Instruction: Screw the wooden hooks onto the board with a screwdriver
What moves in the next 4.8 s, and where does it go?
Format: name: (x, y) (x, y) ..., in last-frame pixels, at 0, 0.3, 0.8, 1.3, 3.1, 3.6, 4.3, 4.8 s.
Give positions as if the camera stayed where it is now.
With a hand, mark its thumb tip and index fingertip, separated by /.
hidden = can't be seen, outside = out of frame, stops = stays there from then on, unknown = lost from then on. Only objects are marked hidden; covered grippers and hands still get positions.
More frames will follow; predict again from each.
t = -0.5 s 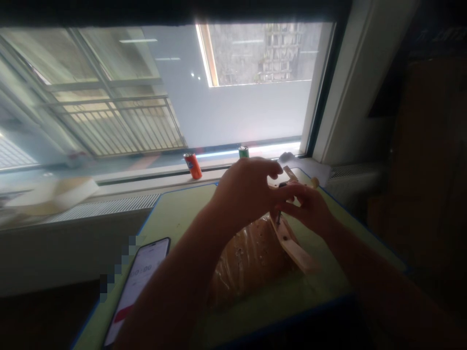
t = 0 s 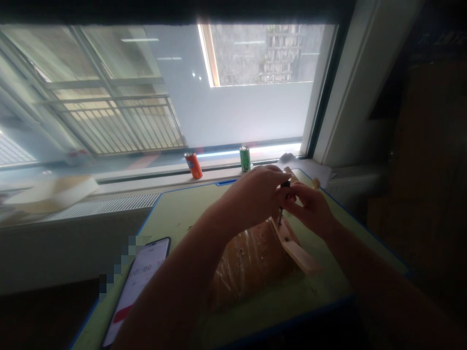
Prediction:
left hand: (291, 193)/(296, 188) (294, 188)/(294, 188) (288, 183)/(280, 186) (288, 183)/(277, 184) (290, 185)/(279, 187) (284, 187)/(276, 185) (287, 189)/(287, 191) (286, 194)/(289, 197)

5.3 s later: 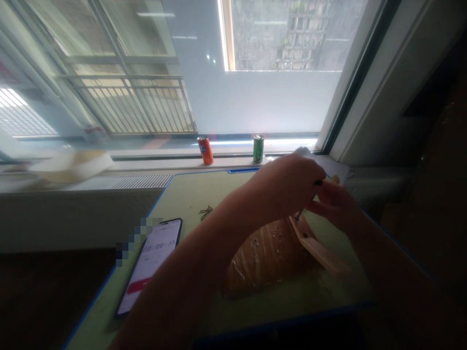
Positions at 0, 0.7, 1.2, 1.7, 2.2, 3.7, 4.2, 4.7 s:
black-handled screwdriver: (308, 199) (318, 188) (311, 189) (306, 190) (298, 205) hidden hidden hidden
curved wooden hook: (310, 243) (310, 243) (310, 243) (309, 241) (307, 239) hidden hidden (316, 252)
left hand: (317, 188)/(317, 190) (311, 174)/(324, 169) (243, 206)/(247, 200) (236, 211)/(240, 210) (245, 185)/(239, 187) (269, 230)/(267, 218) (268, 229)/(265, 217) (292, 235)/(292, 231)

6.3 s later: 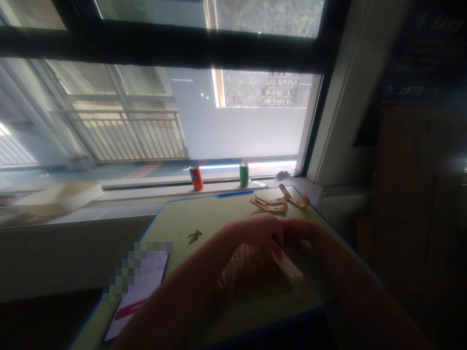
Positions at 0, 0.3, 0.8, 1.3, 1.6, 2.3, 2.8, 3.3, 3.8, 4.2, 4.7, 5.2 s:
black-handled screwdriver: hidden hidden hidden hidden (293, 203) (279, 226) (276, 224) (274, 226) (276, 225) (277, 222) (278, 221) (279, 233)
left hand: (282, 251)/(288, 250) (280, 253)/(283, 249) (277, 256)/(281, 252) (275, 258)/(281, 255) (277, 259)/(279, 254) (274, 257)/(280, 251) (276, 259)/(282, 248) (277, 259)/(280, 252) (277, 247)/(278, 235) (281, 235)/(278, 228) (282, 235)/(284, 231) (294, 235)/(286, 237)
right hand: (277, 232)/(270, 231) (279, 242)/(268, 234) (278, 245)/(268, 237) (276, 239)/(267, 228) (281, 187)/(273, 188) (285, 223)/(274, 221) (279, 217)/(270, 217) (272, 219)/(270, 216) (274, 216)/(272, 214) (268, 215)/(277, 211) (283, 217)/(272, 212) (277, 218)/(281, 220)

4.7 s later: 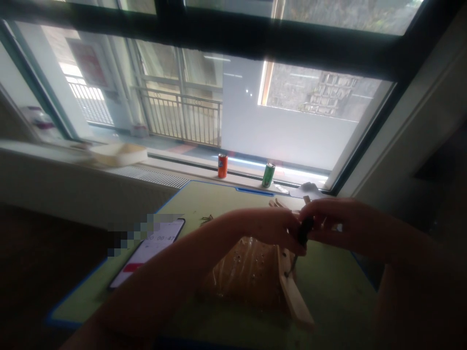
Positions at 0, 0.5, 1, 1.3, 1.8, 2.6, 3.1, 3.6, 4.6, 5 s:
black-handled screwdriver: (302, 236) (300, 251) (299, 250) (298, 251) (298, 245) (295, 239) (298, 244) (300, 251) (305, 241) (308, 246)
left hand: (304, 255)/(305, 250) (318, 260)/(307, 259) (315, 260)/(332, 267) (312, 259)/(333, 265) (309, 273)/(303, 265) (303, 258)/(304, 251) (314, 253)/(309, 242) (311, 249)/(307, 239) (312, 257)/(302, 243) (317, 260)/(296, 241)
right hand: (312, 234)/(299, 224) (304, 233)/(306, 237) (301, 233)/(306, 243) (300, 235)/(308, 244) (306, 244)/(302, 242) (307, 234)/(293, 217) (312, 232)/(298, 223) (312, 236)/(317, 236) (318, 238)/(309, 220) unknown

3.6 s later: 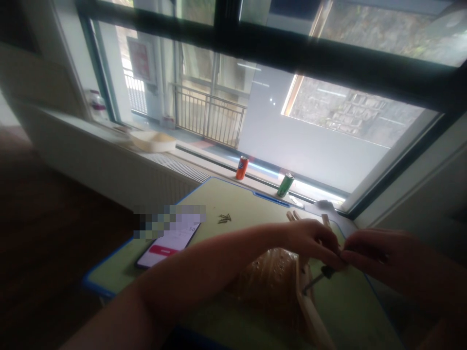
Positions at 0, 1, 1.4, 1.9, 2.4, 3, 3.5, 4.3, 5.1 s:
black-handled screwdriver: (328, 270) (334, 261) (336, 267) (333, 264) (331, 262) (325, 260) (327, 256) (329, 262) (327, 261)
left hand: (343, 271)/(336, 260) (341, 279)/(327, 262) (348, 285)/(321, 259) (347, 274)/(325, 259) (348, 278)/(322, 257) (344, 281)/(323, 259) (341, 277)/(321, 258) (342, 276)/(328, 255) (342, 273)/(315, 258)
right hand: (346, 258)/(349, 259) (351, 261)/(341, 240) unknown

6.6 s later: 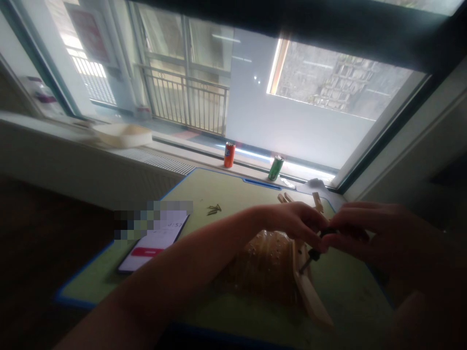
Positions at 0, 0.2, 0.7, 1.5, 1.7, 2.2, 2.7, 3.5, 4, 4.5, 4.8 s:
left hand: (323, 251)/(331, 244) (319, 255)/(324, 246) (320, 258)/(323, 250) (315, 253)/(324, 251) (314, 248)/(326, 251) (313, 247)/(316, 248) (318, 254)/(332, 262) (320, 257)/(338, 259) (317, 258)/(327, 258) (321, 245)/(333, 261) (317, 253)/(330, 254)
right hand: (331, 245)/(333, 241) (328, 242)/(333, 239) (333, 243)/(333, 240) (315, 229)/(335, 239) (321, 234)/(322, 229) (317, 238)/(337, 247) (333, 239)/(325, 234) (333, 243)/(329, 241) (333, 245)/(341, 248) (336, 246)/(329, 243) (322, 236)/(340, 246)

